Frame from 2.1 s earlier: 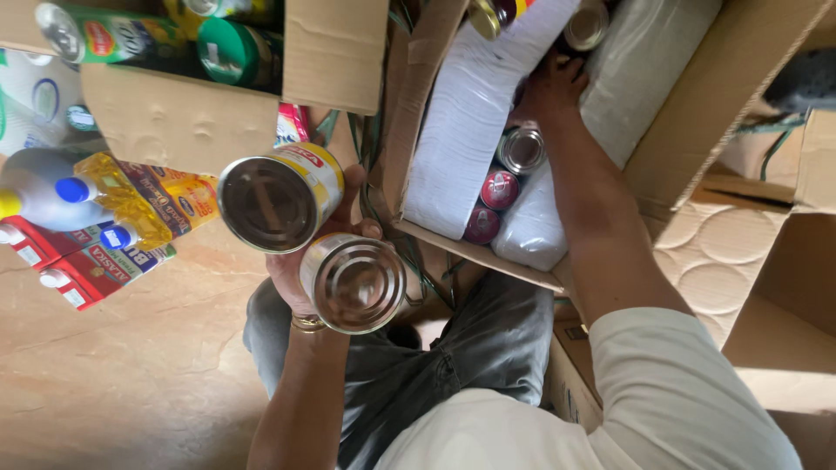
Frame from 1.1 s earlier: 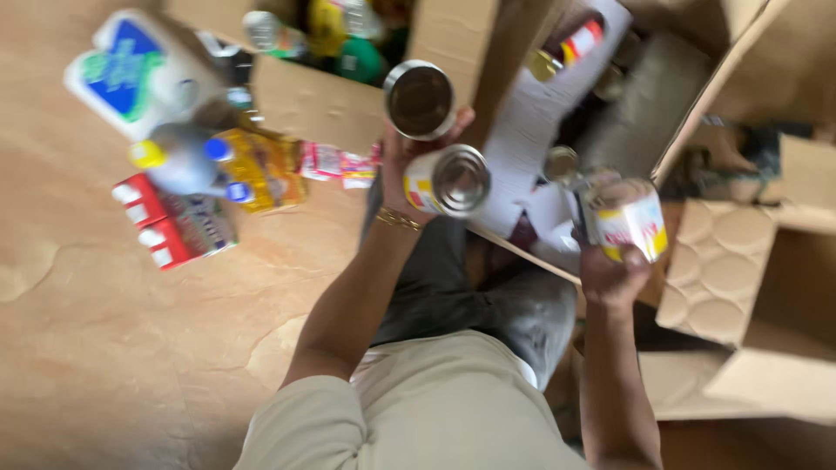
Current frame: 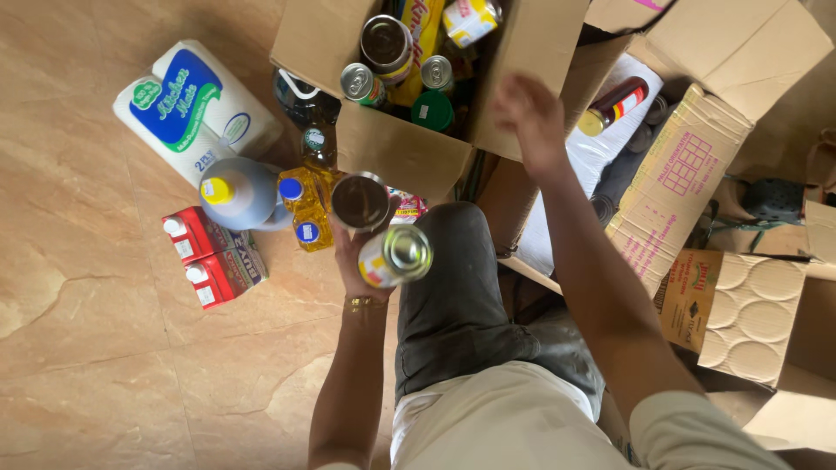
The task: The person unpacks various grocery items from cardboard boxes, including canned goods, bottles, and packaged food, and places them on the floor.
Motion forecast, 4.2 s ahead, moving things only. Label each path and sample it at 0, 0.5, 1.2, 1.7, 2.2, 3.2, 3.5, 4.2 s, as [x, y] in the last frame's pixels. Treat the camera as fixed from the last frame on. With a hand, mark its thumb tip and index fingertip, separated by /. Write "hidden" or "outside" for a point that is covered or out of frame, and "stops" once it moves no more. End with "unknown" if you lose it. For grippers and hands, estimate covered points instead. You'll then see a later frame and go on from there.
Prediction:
pair of yellow-and-white milk cans: [379, 231] [429, 26] [367, 49] stops
cardboard box with white wrapped packs: [614, 170] [614, 170] [614, 170] [604, 206] [613, 200] [612, 202] [600, 212] [583, 217]
left hand: [328, 218]/[363, 191] [380, 33]/[412, 25] [552, 218]/[537, 203] [564, 236]/[563, 222] [554, 216]/[544, 159] [536, 229]/[518, 168] [542, 245]/[554, 207] [499, 268]/[498, 268]
right hand: [507, 99]/[509, 79] [617, 256]/[608, 248] [542, 247]/[577, 233] [601, 258]/[648, 240] [601, 226]/[641, 225] [571, 287]/[617, 266] [568, 291]/[612, 272] [534, 290]/[574, 264]

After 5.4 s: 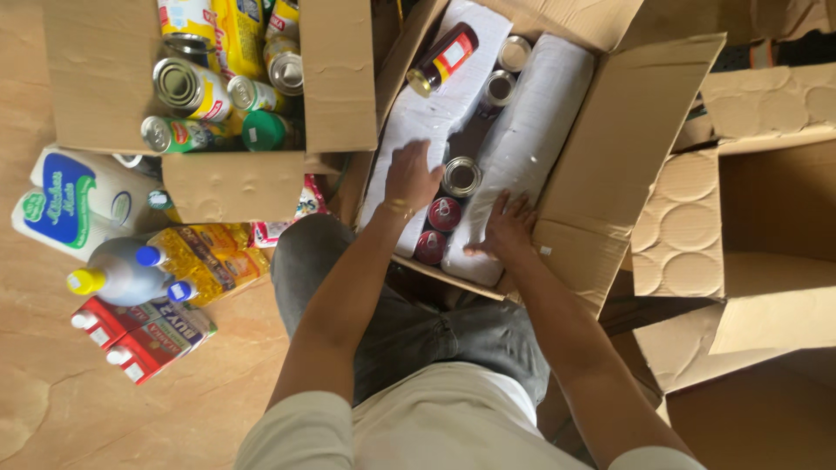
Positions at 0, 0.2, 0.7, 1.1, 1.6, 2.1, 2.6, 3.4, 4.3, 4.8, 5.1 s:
strawberry jam jar: [443, 59] [443, 59] [447, 68] [433, 168] [380, 257] [362, 238] [349, 244] [327, 229] hidden hidden hidden
left hand: [445, 171]/[429, 143] [455, 123]/[435, 76] [444, 86]/[419, 77] [429, 113]/[409, 108] [398, 186]/[370, 182] [352, 193]/[390, 200] [313, 196]/[377, 210] [292, 199]/[331, 189] unknown
right hand: [467, 250]/[511, 191] [470, 251]/[511, 191] [473, 253]/[512, 192] [471, 251]/[510, 191] [406, 272]/[399, 231] [388, 275]/[399, 228] [479, 273]/[501, 222] [480, 273]/[502, 220] [488, 276]/[514, 232] [484, 270]/[511, 223] [447, 213]/[458, 194]

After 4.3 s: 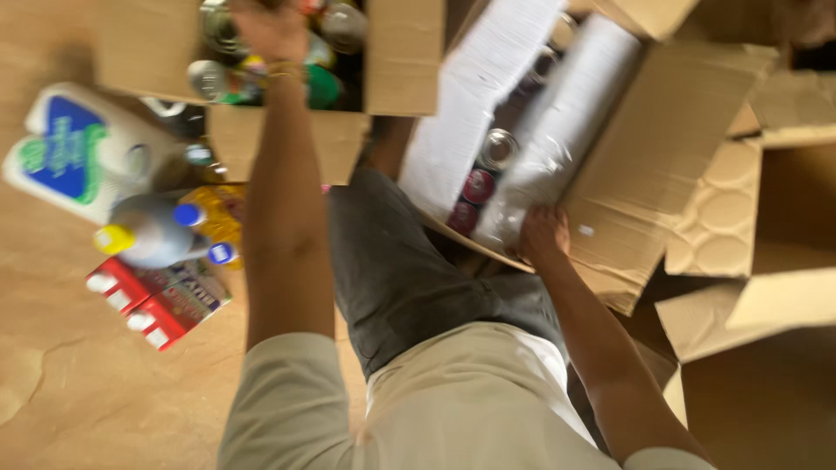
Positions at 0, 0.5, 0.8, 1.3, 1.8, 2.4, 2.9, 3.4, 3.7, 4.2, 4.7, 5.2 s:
Jolly mushrooms can: [464, 217] [464, 217] [464, 217] [463, 217] [453, 206] [431, 181] [324, 153] [367, 187] [400, 191] [409, 206] stops
Jolly mushrooms can: [479, 185] [479, 185] [479, 185] [484, 190] [522, 211] [600, 206] [517, 223] [482, 207] [498, 209] [461, 216] stops
right hand: [509, 252]/[539, 211] [505, 246]/[537, 201] [474, 186]/[487, 168] [472, 205]/[500, 173] [508, 226]/[538, 191] [651, 229]/[616, 163] [560, 219]/[496, 179] [528, 201]/[462, 177] [543, 200]/[482, 177] [508, 196]/[451, 189] stops

